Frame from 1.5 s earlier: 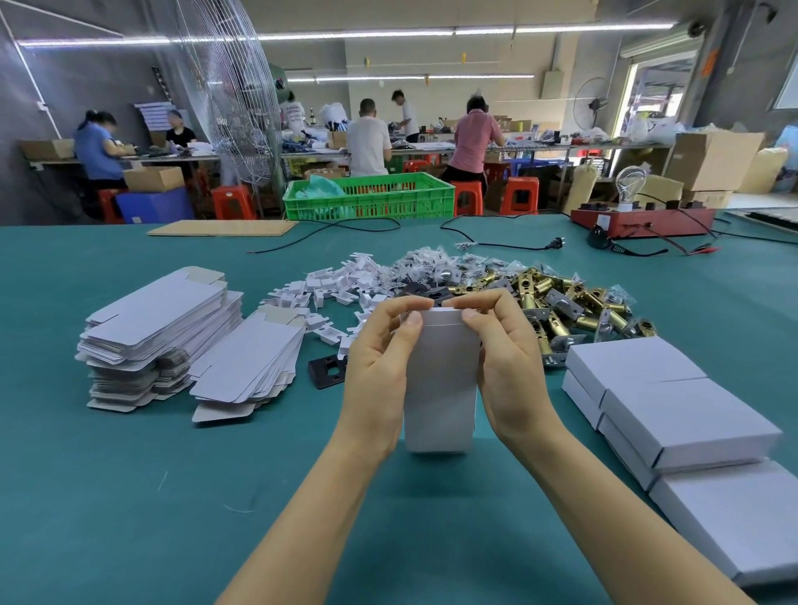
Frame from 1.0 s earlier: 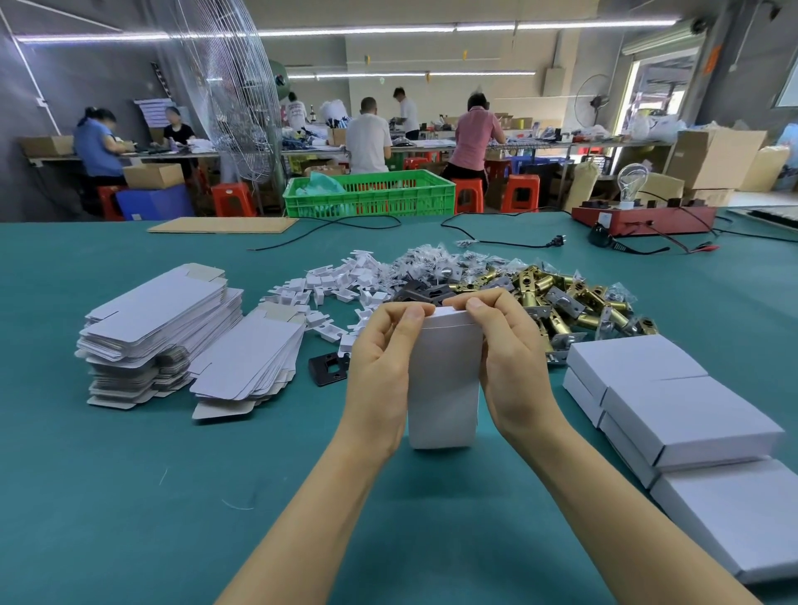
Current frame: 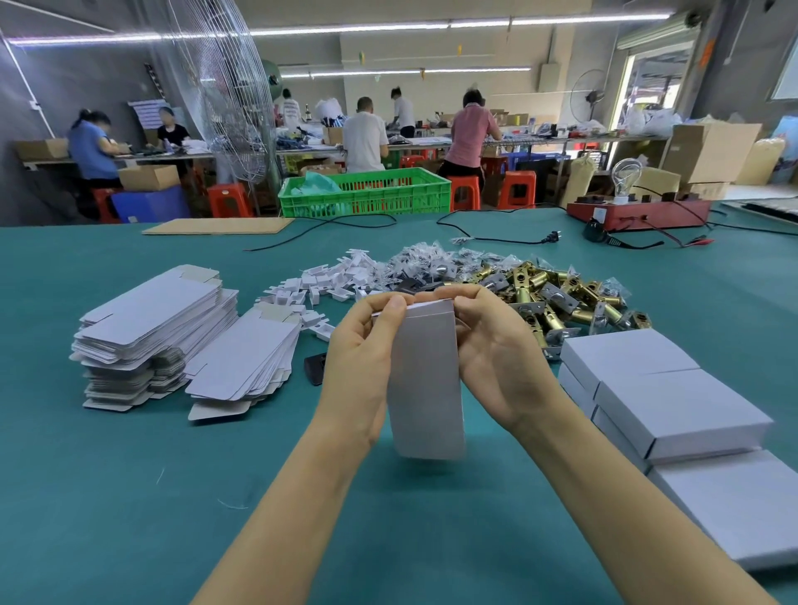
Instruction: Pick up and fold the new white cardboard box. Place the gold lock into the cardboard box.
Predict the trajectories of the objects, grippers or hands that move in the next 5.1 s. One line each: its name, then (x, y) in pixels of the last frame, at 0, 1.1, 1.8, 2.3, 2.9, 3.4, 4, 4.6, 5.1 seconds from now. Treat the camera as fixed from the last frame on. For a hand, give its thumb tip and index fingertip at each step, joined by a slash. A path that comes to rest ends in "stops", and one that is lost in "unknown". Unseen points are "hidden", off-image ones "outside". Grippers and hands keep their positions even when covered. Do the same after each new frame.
white cardboard box: (425, 379) (426, 384) (428, 358) (422, 340) (415, 358) (410, 365) (397, 360) stops
left hand: (404, 297)/(424, 302) (419, 312)/(429, 314) (382, 305)/(404, 299) (418, 330)/(400, 288) (412, 358)/(399, 332) (426, 382)/(415, 358) (412, 370)/(399, 358) (414, 369)/(400, 352) (414, 369)/(400, 350)
right hand: (446, 303)/(433, 297) (441, 321)/(438, 319) (438, 288)/(412, 276) (436, 324)/(454, 323) (434, 364)/(433, 345) (430, 376)/(424, 356) (486, 318)/(485, 314) (470, 346)/(492, 343) (474, 360)/(495, 356)

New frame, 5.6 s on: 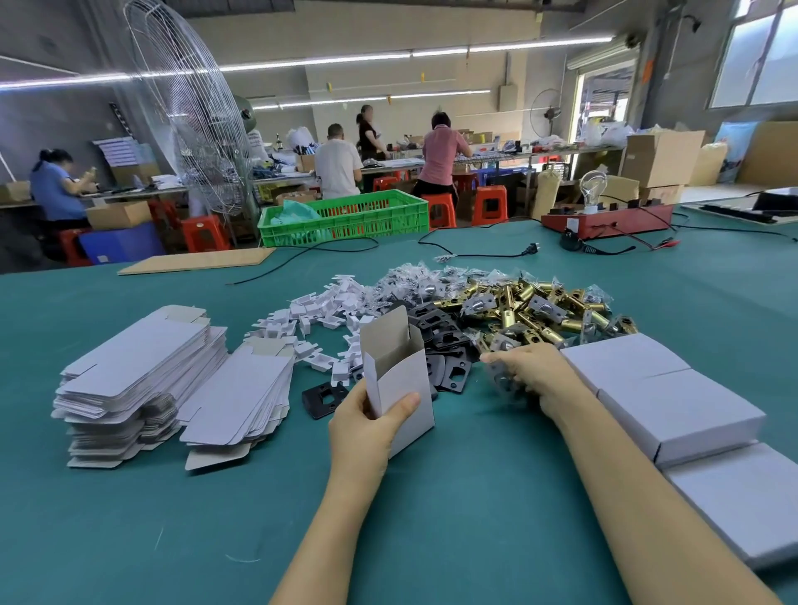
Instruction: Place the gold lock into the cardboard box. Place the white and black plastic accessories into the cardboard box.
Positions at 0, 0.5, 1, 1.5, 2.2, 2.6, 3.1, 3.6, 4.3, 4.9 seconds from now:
white cardboard box: (399, 385) (405, 386) (410, 388) (411, 388) (414, 387) (412, 386) (394, 383) (339, 377) (339, 376) (409, 386)
gold lock latch: (507, 377) (482, 295) (427, 305) (416, 325) hidden hidden hidden hidden hidden hidden
white plastic accessory: hidden hidden hidden hidden hidden hidden hidden hidden (390, 370) (493, 312)
left hand: (416, 395)/(403, 379) (421, 399)/(410, 381) (423, 398)/(413, 379) (427, 399)/(412, 381) (430, 398)/(418, 382) (426, 395)/(414, 391) (406, 388)/(397, 391) (348, 382)/(344, 409) (350, 379)/(344, 400) (421, 392)/(413, 381)
right hand: (479, 354)/(494, 369) (477, 301)/(468, 275) (413, 300)/(441, 287) (398, 325)/(418, 293) (426, 313)/(420, 301) (431, 296)/(432, 304) (468, 359)/(473, 353) (433, 358)/(435, 347) (383, 366)/(382, 361) (498, 308)/(508, 305)

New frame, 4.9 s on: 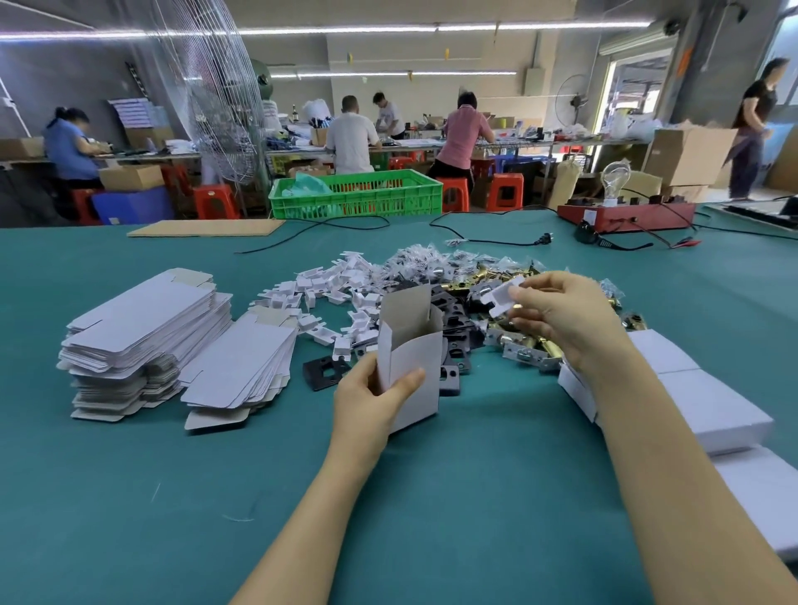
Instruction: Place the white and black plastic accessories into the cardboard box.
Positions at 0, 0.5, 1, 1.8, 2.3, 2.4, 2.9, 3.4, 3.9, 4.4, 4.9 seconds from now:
white cardboard box: (410, 364) (415, 374) (414, 375) (396, 367) (406, 370) (406, 370) (405, 371) (406, 370) (425, 375) stops
white plastic accessory: (501, 297) (412, 328) hidden hidden hidden hidden hidden hidden hidden hidden hidden
black plastic plate: (448, 380) (448, 380) (448, 380) (443, 373) (454, 373) (454, 374) (478, 316) (517, 305) (492, 290) (418, 334) hidden
left hand: (422, 372)/(415, 360) (411, 395)/(420, 377) (416, 394)/(424, 369) (397, 382)/(395, 372) (404, 386)/(396, 385) (404, 386)/(395, 383) (402, 387)/(394, 383) (402, 386)/(400, 379) (422, 395)/(432, 373) (423, 387)/(433, 365) (424, 386)/(434, 363)
right hand: (507, 293)/(518, 291) (418, 319)/(408, 315) (404, 333)/(402, 325) (432, 390)/(431, 367) (438, 390)/(441, 377) (441, 390)/(441, 378) (483, 314)/(484, 311) (510, 317)/(508, 294) (497, 272)/(485, 267) (417, 314)/(406, 313) (421, 301)/(408, 302)

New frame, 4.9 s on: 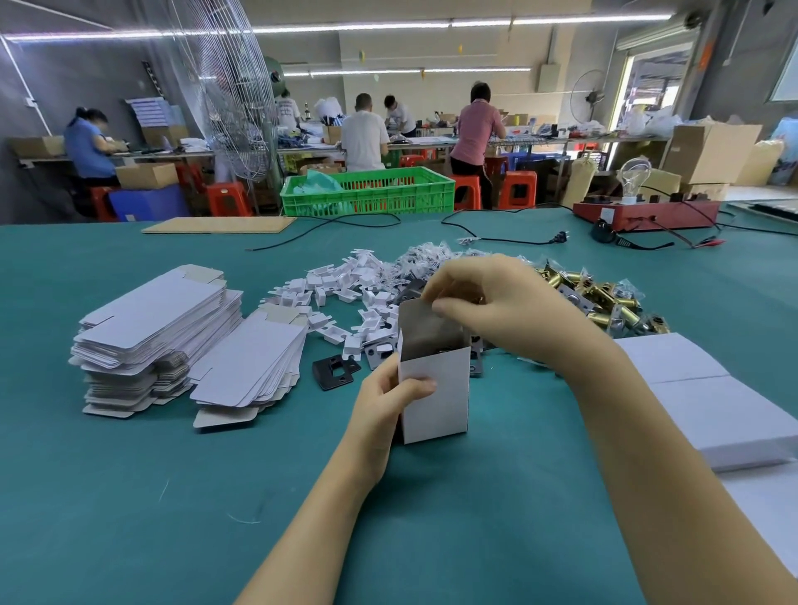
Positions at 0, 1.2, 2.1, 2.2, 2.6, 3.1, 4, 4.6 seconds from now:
white cardboard box: (435, 378) (389, 357) (391, 357) (391, 358) (404, 361) (454, 376) (443, 372) (440, 369)
small clear bag of screws: hidden hidden (468, 263) (492, 291) (492, 329) (489, 302) (440, 340) hidden
left hand: (437, 389)/(448, 364) (405, 357)/(395, 349) (406, 358)/(394, 351) (407, 358)/(395, 349) (425, 366)/(410, 354) (471, 399)/(466, 359) (461, 384)/(451, 354) (464, 381)/(453, 356)
right hand: (435, 301)/(422, 301) (461, 262)/(461, 254) (472, 260)/(477, 257) (496, 285)/(505, 288) (494, 321)/(500, 323) (496, 293)/(502, 293) (450, 326)/(442, 322) (439, 339)/(417, 351)

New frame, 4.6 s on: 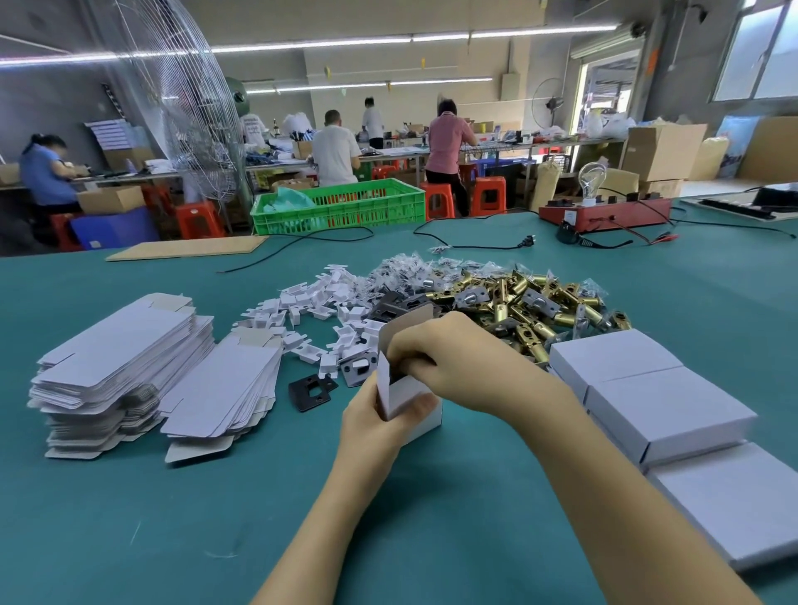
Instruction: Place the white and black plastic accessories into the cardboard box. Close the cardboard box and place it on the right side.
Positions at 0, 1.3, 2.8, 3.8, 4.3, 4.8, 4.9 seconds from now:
left hand: (434, 393)/(422, 369) (387, 354)/(407, 359) (378, 358)/(400, 345) (379, 361)/(383, 336) (379, 357)/(391, 338) stops
right hand: (407, 354)/(386, 367) (436, 341)/(397, 357) (426, 344)/(413, 342) (431, 353)/(415, 329) (425, 350)/(418, 337) stops

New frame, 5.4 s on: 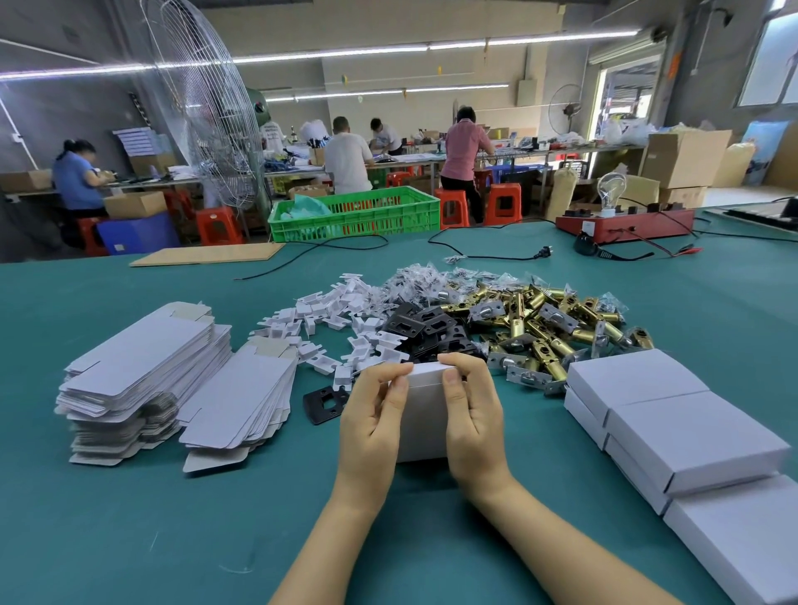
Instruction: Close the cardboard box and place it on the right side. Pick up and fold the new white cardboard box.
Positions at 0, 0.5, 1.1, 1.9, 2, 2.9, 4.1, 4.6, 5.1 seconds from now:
white cardboard box: (424, 410) (424, 409) (438, 396) (494, 421) (531, 427) (774, 527) (783, 526) stops
flat white cardboard box blank: (238, 393) (238, 393) (238, 393) (238, 393) (238, 393) (238, 393) (244, 389) (256, 388) (419, 380)
left hand: (405, 379)/(419, 367) (404, 381)/(415, 375) (423, 402)/(402, 359) (420, 395)/(430, 406) (427, 401)/(436, 415) (425, 404)/(432, 420) (264, 414)/(240, 390) (260, 413)/(252, 430) (365, 416)/(380, 439)
right hand: (448, 370)/(435, 359) (444, 369)/(432, 366) (451, 362)/(461, 359) (471, 456)/(488, 370) (508, 454)/(525, 368) (702, 519)/(746, 440) (462, 422)/(481, 451) (462, 423)/(474, 451) (461, 401)/(465, 404)

